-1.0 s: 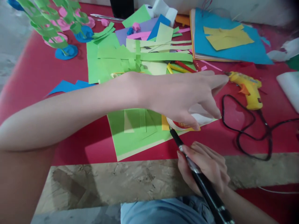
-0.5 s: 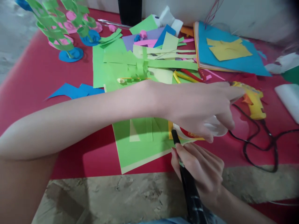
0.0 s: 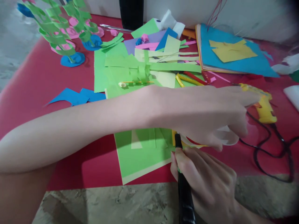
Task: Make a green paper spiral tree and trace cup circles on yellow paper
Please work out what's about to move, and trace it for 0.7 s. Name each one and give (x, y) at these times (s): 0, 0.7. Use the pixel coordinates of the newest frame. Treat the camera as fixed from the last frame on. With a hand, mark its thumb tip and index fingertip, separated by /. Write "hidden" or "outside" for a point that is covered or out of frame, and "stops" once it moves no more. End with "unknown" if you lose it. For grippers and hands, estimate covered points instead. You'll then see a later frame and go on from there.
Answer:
black marker pen: (184, 185) (194, 189)
right hand: (180, 158)/(173, 157) (195, 182)/(180, 174)

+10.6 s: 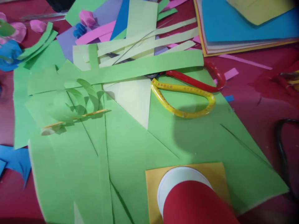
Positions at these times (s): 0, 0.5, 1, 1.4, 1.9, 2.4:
black marker pen: hidden hidden hidden outside (242, 125) (245, 120)

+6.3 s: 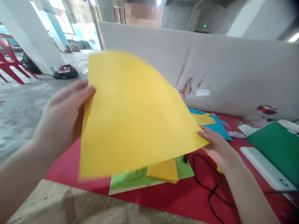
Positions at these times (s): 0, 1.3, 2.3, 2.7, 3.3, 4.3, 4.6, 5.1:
large yellow paper sheet: (135, 118) (160, 170) (180, 154) (182, 154) (181, 153) (172, 159) (165, 164) (170, 169)
left hand: (97, 92)/(103, 84) (146, 154)/(151, 151) (168, 127)/(177, 118) (167, 126)/(175, 115) (167, 126)/(175, 112) (161, 127)/(167, 119) (149, 128)/(153, 120) (128, 122)/(131, 114)
right hand: (197, 131)/(191, 125) (179, 158)/(174, 148) (187, 151)/(188, 144) (188, 151)/(196, 145) (187, 152)/(191, 144) (183, 150)/(179, 145) (186, 151)/(180, 148) (183, 150)/(178, 154)

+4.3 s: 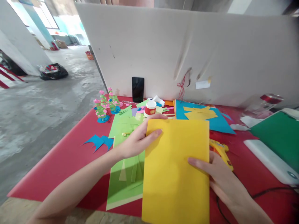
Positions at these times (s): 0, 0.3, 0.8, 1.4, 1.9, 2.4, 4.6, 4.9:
large yellow paper sheet: (177, 169) (168, 175) (174, 178) (172, 222) (131, 200) (148, 206) (173, 185) (171, 183)
left hand: (161, 131)/(166, 120) (146, 132)/(150, 122) (120, 128)/(123, 117) (165, 185)/(160, 177) (137, 166)/(127, 160) (149, 170)/(137, 162) (143, 154)/(146, 156) (137, 142)/(139, 139)
right hand: (188, 156)/(183, 149) (191, 157)/(184, 153) (188, 155)/(182, 159) (165, 177)/(171, 181) (193, 179)/(199, 191) (171, 172)/(169, 182) (177, 160)/(184, 170) unknown

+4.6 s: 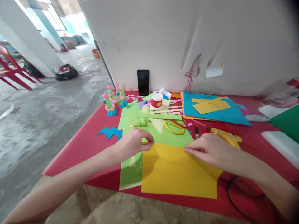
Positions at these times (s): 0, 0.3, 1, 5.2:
large yellow paper sheet: (180, 171) (178, 169) (174, 164) (173, 143)
left hand: (150, 143)/(153, 145) (144, 131)/(146, 130) (163, 141)/(162, 144) (142, 92)/(138, 87)

